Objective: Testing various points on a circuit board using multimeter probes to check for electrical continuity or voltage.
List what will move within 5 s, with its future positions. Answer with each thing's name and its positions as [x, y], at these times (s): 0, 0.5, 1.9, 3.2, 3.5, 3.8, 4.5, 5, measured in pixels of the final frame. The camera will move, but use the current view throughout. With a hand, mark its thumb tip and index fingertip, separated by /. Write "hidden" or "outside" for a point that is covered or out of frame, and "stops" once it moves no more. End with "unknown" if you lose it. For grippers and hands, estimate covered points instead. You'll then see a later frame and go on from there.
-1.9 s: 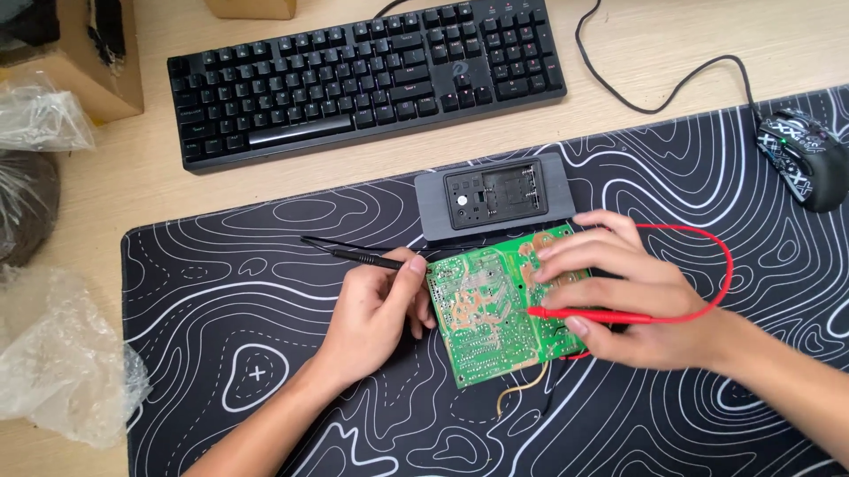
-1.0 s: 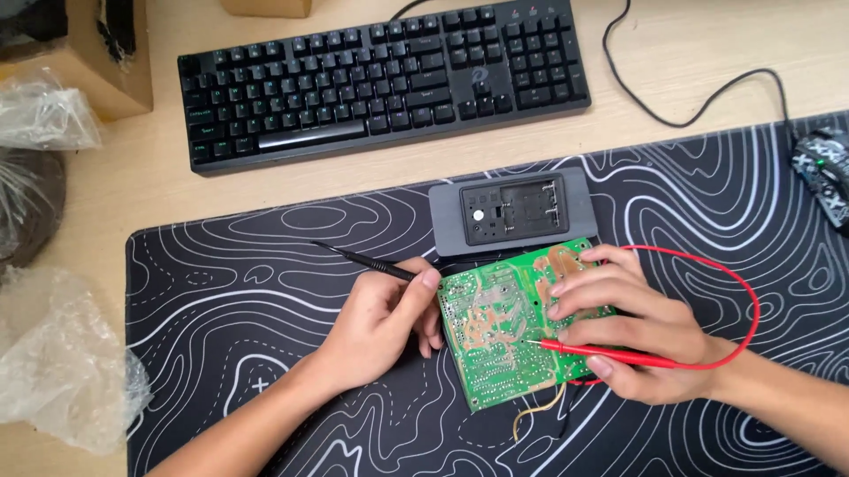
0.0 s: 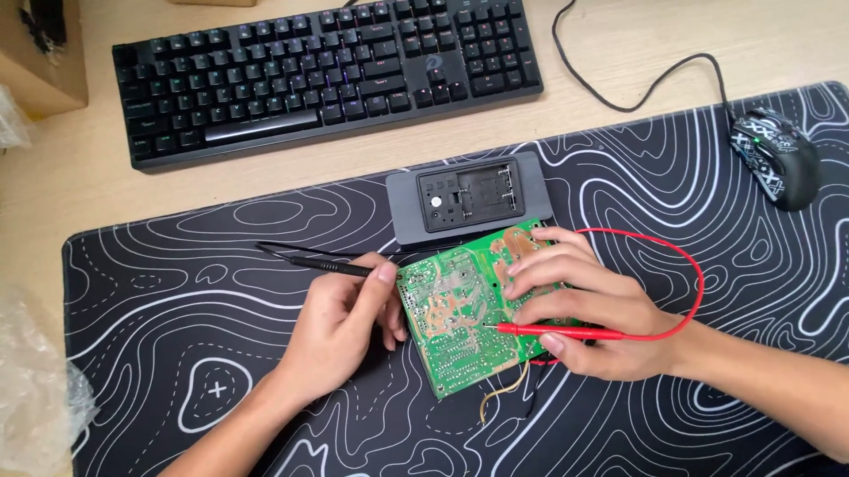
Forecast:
right hand: [544, 337]/[518, 327] [546, 334]/[520, 324] [541, 334]/[512, 327] [537, 327]/[508, 316] [538, 321]/[509, 309] [531, 330]/[503, 318] [533, 341]/[503, 327] [537, 340]/[506, 331]

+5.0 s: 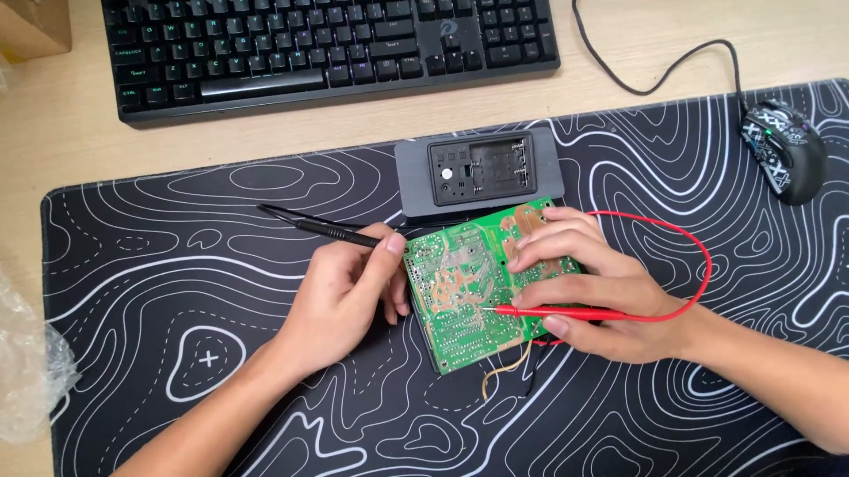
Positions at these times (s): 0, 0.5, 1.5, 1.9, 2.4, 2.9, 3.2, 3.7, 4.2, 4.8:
red multimeter probe: [560, 313] [563, 313] [564, 301] [574, 301] [581, 293] [577, 302] [577, 311] [572, 297] [576, 305] [581, 302]
right hand: [547, 318]/[515, 309] [546, 317]/[519, 312] [548, 305]/[517, 294] [558, 305]/[526, 294] [566, 296]/[533, 288] [560, 307]/[530, 300] [561, 318]/[530, 312] [559, 304]/[528, 298] [561, 313]/[530, 305] [567, 310]/[534, 300]

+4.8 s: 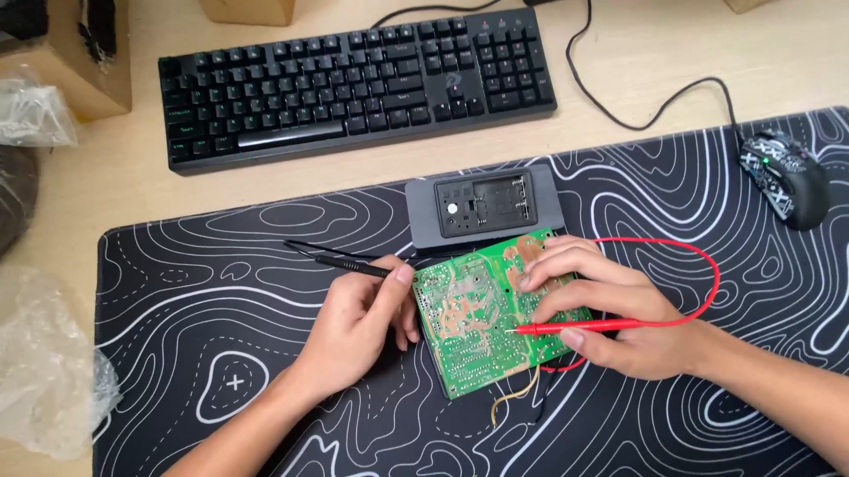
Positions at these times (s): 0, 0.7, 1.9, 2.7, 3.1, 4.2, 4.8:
red multimeter probe: [577, 326] [573, 327] [545, 325] [531, 319] [530, 337] [538, 304] [523, 306]
right hand: [563, 333]/[533, 325] [557, 331]/[533, 324] [538, 335]/[508, 316] [517, 325]/[489, 310] [512, 336]/[491, 332] [518, 300]/[489, 295] [493, 307]/[470, 295]

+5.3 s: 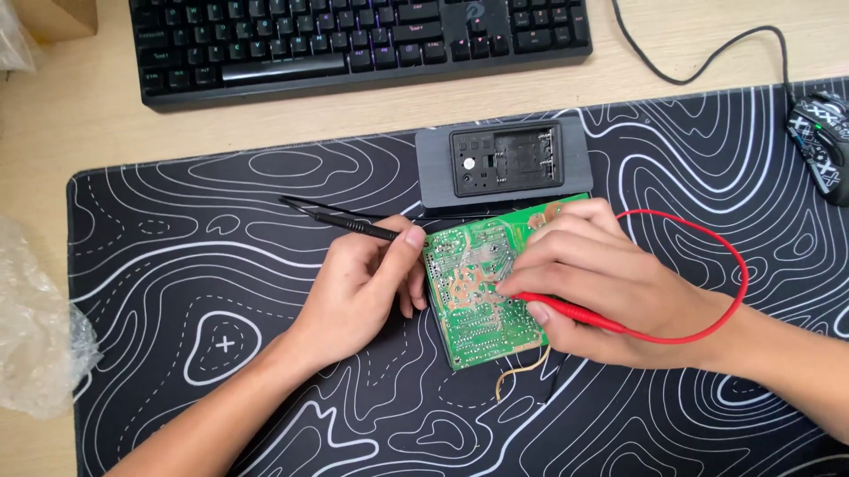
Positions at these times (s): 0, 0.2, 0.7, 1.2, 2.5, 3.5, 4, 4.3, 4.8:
right hand: [532, 305]/[505, 297] [535, 307]/[505, 301] [531, 290]/[499, 277] [531, 291]/[498, 279] [535, 293]/[508, 284] [530, 290]/[503, 277] [530, 290]/[501, 277] [529, 289]/[502, 278] [536, 295]/[506, 285]

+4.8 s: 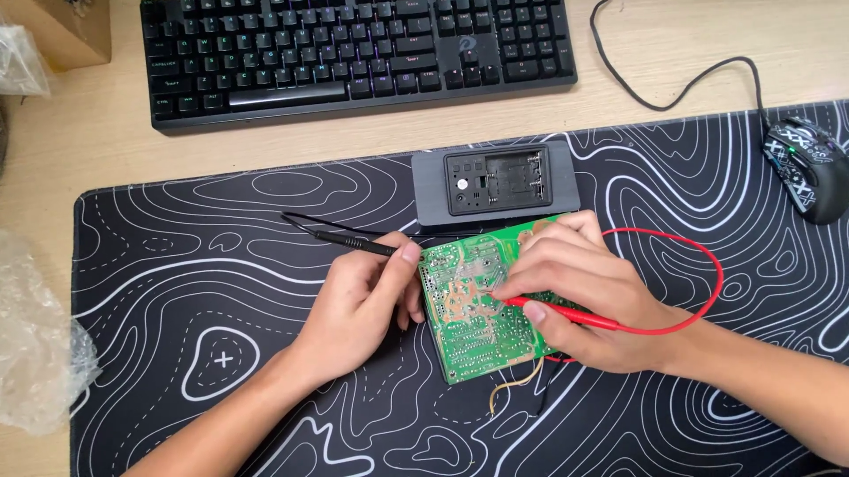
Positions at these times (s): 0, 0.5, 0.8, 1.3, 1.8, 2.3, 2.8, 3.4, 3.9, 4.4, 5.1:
red multimeter probe: [561, 313] [568, 317] [568, 316] [551, 306] [549, 304] [559, 313] [568, 319] [545, 305] [532, 295] [538, 296] [553, 307]
right hand: [526, 309]/[497, 300] [531, 312]/[507, 310] [533, 312]/[506, 308] [517, 304]/[491, 291] [512, 302]/[489, 289] [522, 309]/[496, 300] [533, 312]/[506, 312] [509, 303]/[487, 289] [505, 296]/[492, 281] [511, 294]/[502, 293] [524, 294]/[515, 309]

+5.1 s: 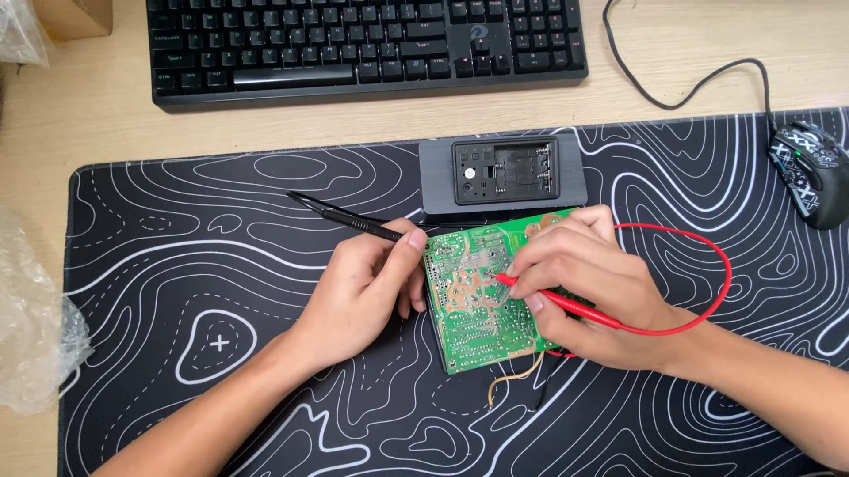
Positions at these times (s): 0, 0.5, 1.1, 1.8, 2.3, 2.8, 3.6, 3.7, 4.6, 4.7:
red multimeter probe: [558, 301] [570, 301] [593, 323] [572, 326] [573, 288] [592, 234] [648, 234] [653, 238] [655, 282] [653, 285]
right hand: [530, 287]/[520, 301] [541, 289]/[525, 292] [559, 307]/[545, 326] [534, 325]/[523, 332] [538, 300]/[525, 288] [554, 249]/[551, 230] [607, 247]/[620, 252] [610, 251]/[629, 256] [610, 287]/[640, 303] [608, 288]/[637, 305]

